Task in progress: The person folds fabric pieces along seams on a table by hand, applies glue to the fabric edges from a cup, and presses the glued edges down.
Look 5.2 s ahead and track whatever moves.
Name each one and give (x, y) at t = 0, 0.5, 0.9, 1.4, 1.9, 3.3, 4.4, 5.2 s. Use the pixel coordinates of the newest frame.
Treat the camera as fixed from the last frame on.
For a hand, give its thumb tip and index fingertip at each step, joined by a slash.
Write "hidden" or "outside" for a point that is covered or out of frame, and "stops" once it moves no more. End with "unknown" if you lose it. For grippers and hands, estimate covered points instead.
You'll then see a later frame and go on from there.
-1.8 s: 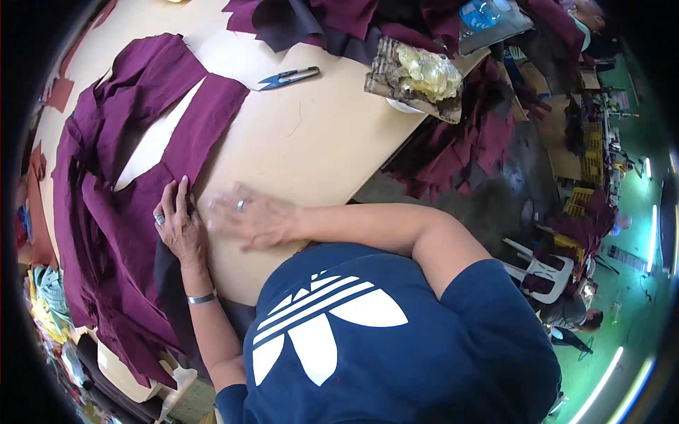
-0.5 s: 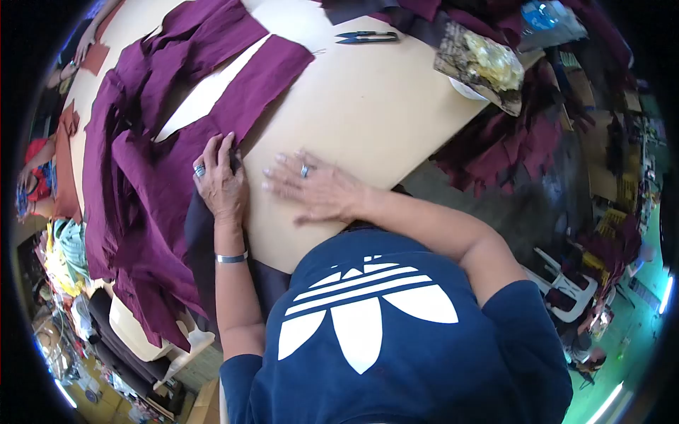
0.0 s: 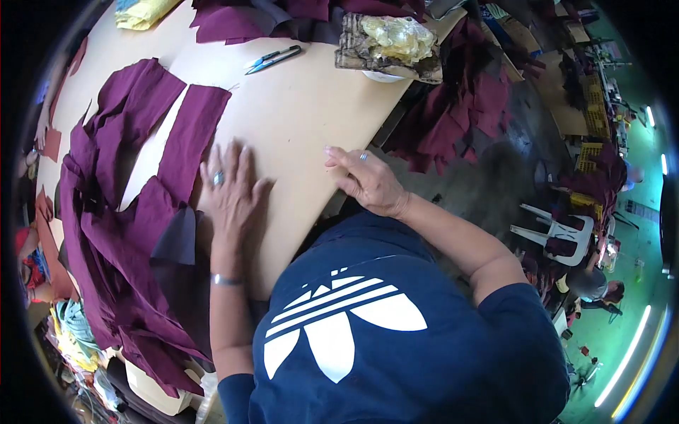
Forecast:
cardboard piece with dried glue lump: (389, 47) (380, 44) (342, 9) (280, 31) stops
maroon fabric piece with dark lining: (154, 233) (154, 233) (154, 233) (154, 233) (154, 233) (154, 233) (154, 233) (175, 257)
left hand: (264, 176)/(244, 146) (355, 162)/(361, 160) (233, 163)/(228, 139) (223, 176)/(218, 158) (207, 121)/(240, 113) (186, 169)/(201, 147) (187, 183)/(198, 178) (312, 305)/(308, 305)
right hand: (335, 184)/(327, 149) (400, 55)/(417, 3) (372, 4)/outside (298, 8)/outside (278, 68)/(215, 124) (213, 187)/(196, 163) (220, 212)/(199, 192) (217, 152)/(221, 148)

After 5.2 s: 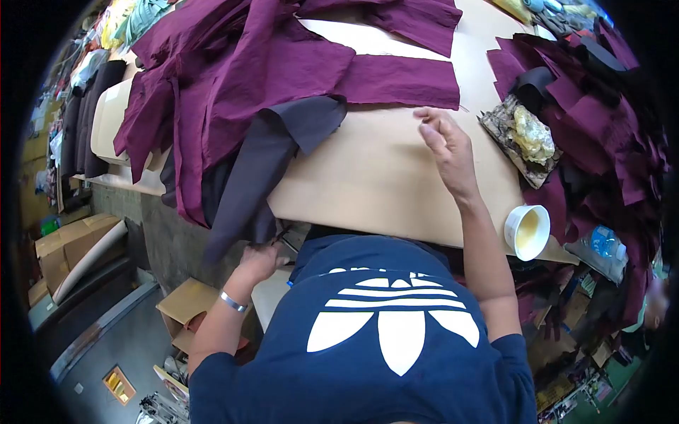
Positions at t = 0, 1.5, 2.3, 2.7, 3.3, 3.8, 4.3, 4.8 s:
maroon fabric piece with dark lining: (265, 95) (292, 96) (293, 89) (292, 91) (298, 90) stops
left hand: (283, 255)/(280, 250) (372, 156)/(403, 148) (373, 154)/(410, 150) (373, 156)/(410, 153) (374, 156)/(409, 153) (367, 160)/(388, 150) (358, 160)/(375, 151) (355, 160)/(377, 150)
right hand: (420, 129)/(423, 131) (511, 250)/(535, 230) (526, 261)/(548, 256) (488, 235)/(486, 212) (463, 178)/(472, 155) (466, 180)/(470, 158) (469, 181)/(463, 153) (450, 183)/(438, 155)

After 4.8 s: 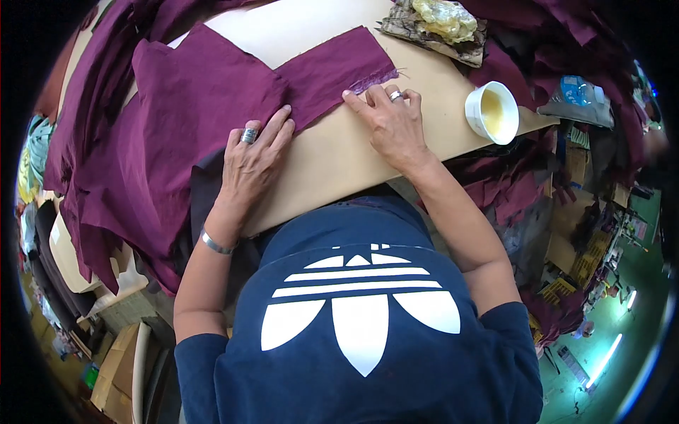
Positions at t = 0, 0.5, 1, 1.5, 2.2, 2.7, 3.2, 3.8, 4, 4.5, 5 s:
maroon fabric piece with dark lining: (195, 112) (198, 109) (202, 106) (195, 114) (194, 117) (194, 118) (192, 124) (196, 128) (196, 132) (198, 127) (185, 140)
left hand: (273, 144)/(288, 121) (272, 142)/(289, 121) (273, 137)/(291, 117) (277, 138)/(290, 117) (275, 138)/(290, 117) (268, 142)/(277, 131) (260, 149)/(266, 132) (257, 156)/(260, 147) stops
right hand: (381, 107)/(352, 87) (458, 115)/(468, 89) (486, 147)/(490, 115) (476, 146)/(468, 127) (363, 116)/(345, 90) (344, 128)/(324, 105) (352, 120)/(324, 94) (310, 141)/(289, 116) (310, 139)/(289, 116) (312, 144)/(286, 129) (349, 118)/(332, 99)

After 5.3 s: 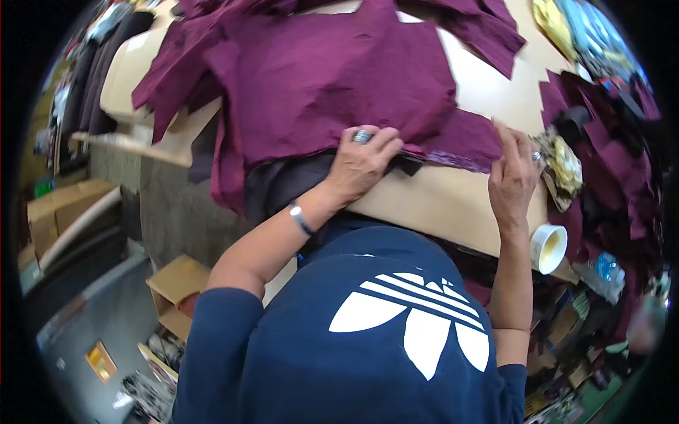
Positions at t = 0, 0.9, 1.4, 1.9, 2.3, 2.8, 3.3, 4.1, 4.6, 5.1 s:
maroon fabric piece with dark lining: (329, 101) (349, 68) (359, 53) (341, 67) (337, 79) (341, 81) (350, 112) (403, 126) (390, 118) (389, 153)

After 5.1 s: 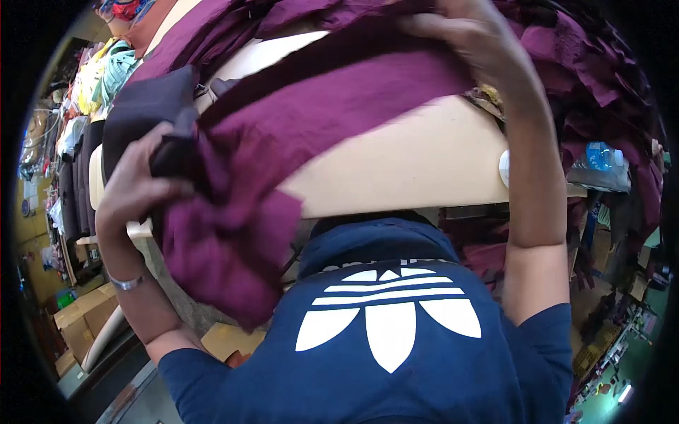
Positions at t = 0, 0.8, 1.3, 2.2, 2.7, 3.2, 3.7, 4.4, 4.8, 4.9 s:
maroon fabric piece with dark lining: (233, 154) (268, 126) (284, 127) (285, 131) (281, 126) (280, 129) (284, 127) (282, 128) stops
left hand: (174, 184)/(177, 125) (332, 159)/(352, 136) (334, 157)/(363, 132) (335, 156)/(368, 134) (332, 155)/(365, 132) (333, 157)/(365, 132) (336, 154)/(365, 134) (343, 152)/(350, 144) (341, 156)/(346, 149) (342, 157)/(346, 151)
right hand: (401, 19)/outside (450, 119)/(437, 88) (512, 191)/(525, 167) (519, 204)/(534, 184) (454, 153)/(446, 129) (440, 149)/(445, 128) (444, 150)/(440, 126) (430, 151)/(424, 125) (437, 150)/(424, 120) (429, 153)/(414, 121)

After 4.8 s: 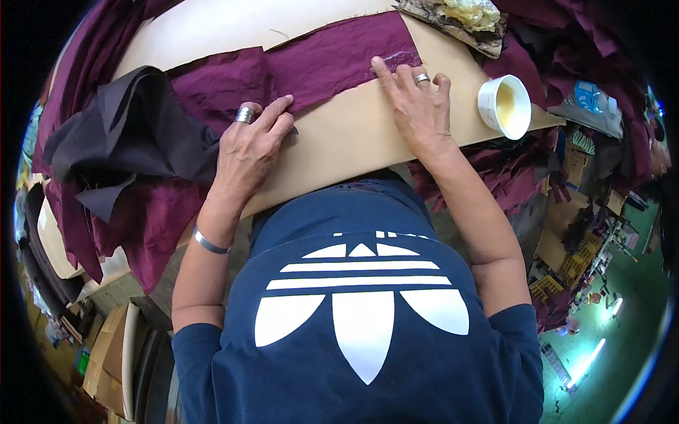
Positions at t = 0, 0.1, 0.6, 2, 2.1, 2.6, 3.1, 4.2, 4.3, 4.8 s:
maroon fabric piece with dark lining: (194, 125) (196, 126) (197, 128) (188, 129) (188, 131) (185, 137) (190, 138) (170, 150) (164, 152) (162, 176)
left hand: (279, 129)/(283, 119) (280, 130)/(283, 122) (279, 134)/(283, 124) (276, 135)/(285, 121) (276, 136)/(285, 121) (275, 139)/(280, 126) (274, 140)/(280, 126) (248, 150)/(253, 124) (247, 154)/(246, 127) (271, 152)/(270, 130)
right hand: (401, 92)/(379, 58) (392, 98)/(367, 62) (337, 117)/(329, 84) (481, 133)/(481, 118) (425, 125)/(401, 103) (332, 124)/(320, 94) (311, 130)/(290, 104) (348, 89)/(311, 74) (317, 47)/(260, 14) (121, 177)/(82, 143)

